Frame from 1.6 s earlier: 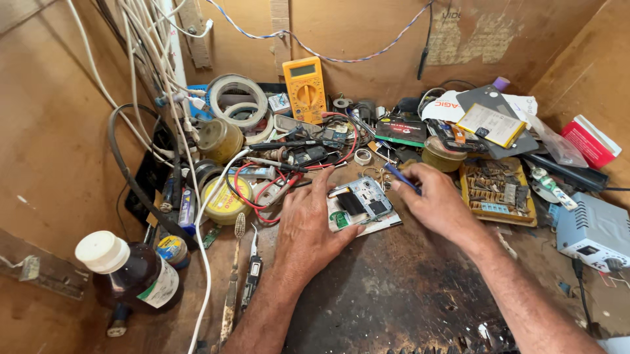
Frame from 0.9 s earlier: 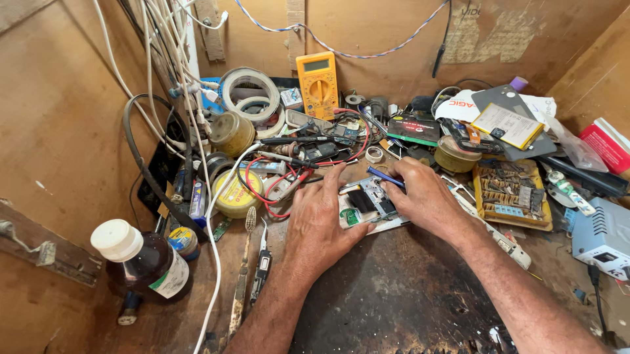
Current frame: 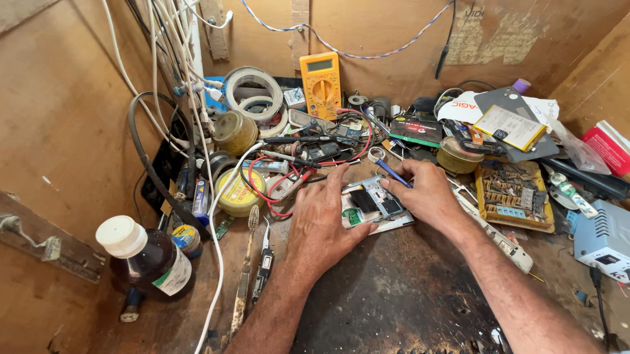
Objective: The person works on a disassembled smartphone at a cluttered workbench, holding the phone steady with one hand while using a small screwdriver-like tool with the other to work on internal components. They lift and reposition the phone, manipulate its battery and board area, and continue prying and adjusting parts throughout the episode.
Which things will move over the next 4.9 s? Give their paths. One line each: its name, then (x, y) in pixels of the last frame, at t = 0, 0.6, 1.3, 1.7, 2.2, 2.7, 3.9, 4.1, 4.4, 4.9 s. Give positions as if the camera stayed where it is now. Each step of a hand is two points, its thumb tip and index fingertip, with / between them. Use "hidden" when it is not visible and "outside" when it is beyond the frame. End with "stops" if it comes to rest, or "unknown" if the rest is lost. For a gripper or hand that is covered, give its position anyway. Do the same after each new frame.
blue precision screwdriver: (393, 173) (405, 142) (422, 160) (422, 161) (418, 163) (416, 165) (407, 162) (400, 157) (396, 152) (394, 150)
right hand: (384, 183)/(394, 182) (404, 156)/(410, 148) (413, 160)/(431, 131) (412, 162)/(429, 134) (408, 163)/(425, 138) (408, 165)/(423, 141) (398, 160)/(411, 147) (390, 155)/(406, 145) (383, 150)/(401, 139) (383, 153)/(392, 137)

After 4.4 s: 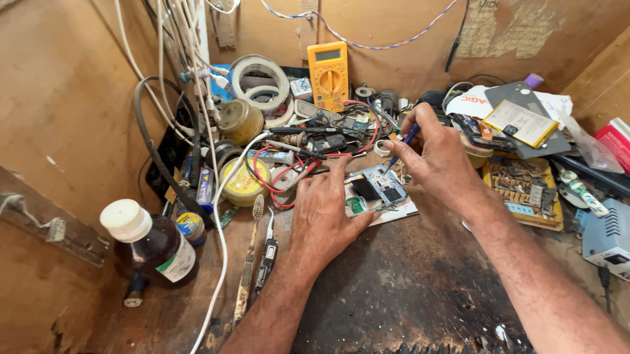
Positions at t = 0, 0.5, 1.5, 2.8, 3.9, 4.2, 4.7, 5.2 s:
blue precision screwdriver: (403, 146) (401, 144) (401, 147) (399, 145) (399, 145) (399, 146) (446, 132) (447, 181)
right hand: (389, 144)/(409, 133) (389, 147)/(399, 130) (386, 146)/(408, 132) (386, 146)/(397, 132) (383, 143)/(406, 126) (383, 139)/(403, 123) (441, 120)/(452, 106) (432, 193)/(442, 176)

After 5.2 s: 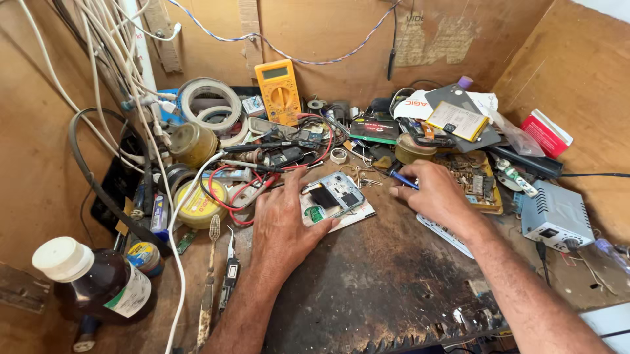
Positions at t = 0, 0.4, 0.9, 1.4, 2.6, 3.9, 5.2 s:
blue precision screwdriver: (405, 180) (401, 186) (372, 176) (342, 176) (348, 174) (359, 141) (363, 161)
right hand: (393, 193)/(400, 175) (389, 197)/(397, 183) (361, 182)/(370, 175) (336, 183)/(339, 175) (336, 181)/(343, 178) (351, 156)/(358, 151) (359, 160)/(366, 138)

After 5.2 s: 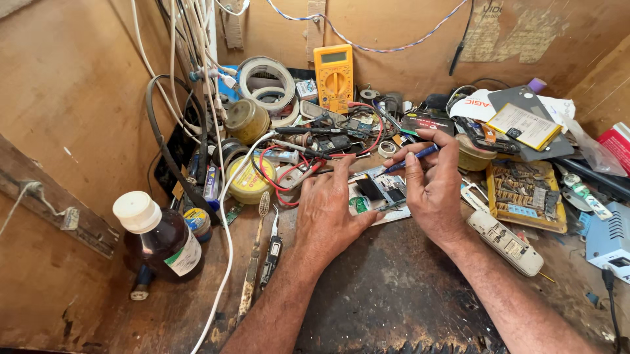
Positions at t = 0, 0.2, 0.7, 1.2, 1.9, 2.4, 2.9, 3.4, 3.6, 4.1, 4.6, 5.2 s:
blue precision screwdriver: (411, 158) (411, 159) (411, 160) (399, 154) (391, 147) (387, 146) stops
right hand: (408, 156)/(418, 135) (408, 156)/(418, 135) (408, 157)/(417, 136) (390, 147)/(403, 138) (379, 148)/(389, 137) (374, 150)/(382, 134) (368, 148)/(386, 136) (372, 152)/(380, 138) (369, 147)/(388, 131) (371, 150)/(383, 138) (372, 149)/(392, 136) (370, 148)/(388, 133)

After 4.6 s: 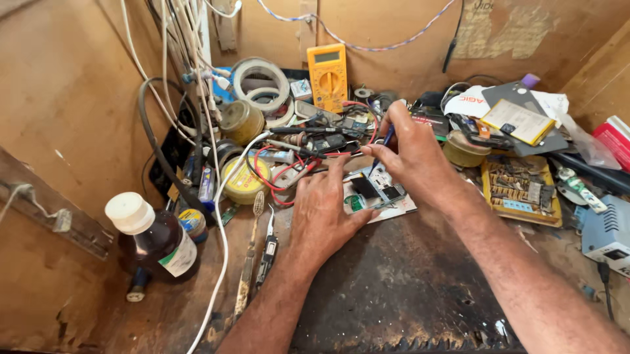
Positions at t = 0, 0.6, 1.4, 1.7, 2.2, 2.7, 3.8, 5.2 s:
blue precision screwdriver: (382, 148) (381, 147) (381, 146) (383, 146) (413, 130) (458, 160) (431, 173) (417, 175)
disassembled smartphone: (373, 191) (373, 190) (372, 191) (373, 191) (371, 190) (372, 200) (359, 202) (357, 200)
left hand: (373, 215)/(344, 155) (372, 215)/(343, 153) (371, 215)/(343, 155) (372, 215)/(343, 154) (369, 216)/(342, 156) (373, 228)/(350, 164) (353, 234)/(340, 174) (356, 238)/(339, 176)
right hand: (368, 147)/(387, 134) (365, 146)/(382, 131) (369, 150)/(377, 135) (366, 150)/(376, 132) (404, 125)/(417, 102) (446, 164)/(450, 161) (415, 176)/(421, 174) (406, 181)/(412, 176)

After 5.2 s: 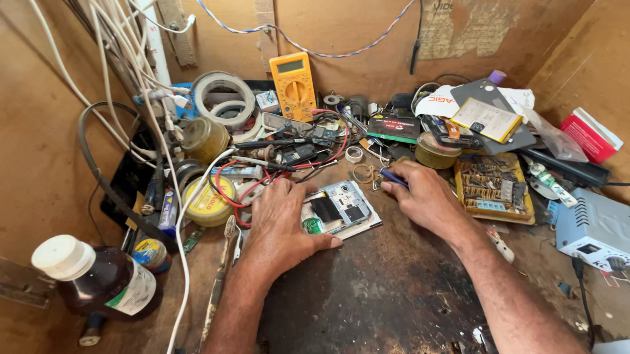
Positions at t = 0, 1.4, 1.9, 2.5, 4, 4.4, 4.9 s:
blue precision screwdriver: (395, 178) (446, 178) (440, 177) (466, 185) (398, 188) (414, 180) (397, 185)
right hand: (383, 185)/(389, 180) (431, 184)/(427, 173) (440, 186)/(420, 163) (449, 193)/(455, 189) (388, 190)/(386, 185) (398, 181)/(401, 175) (381, 191)/(390, 186)

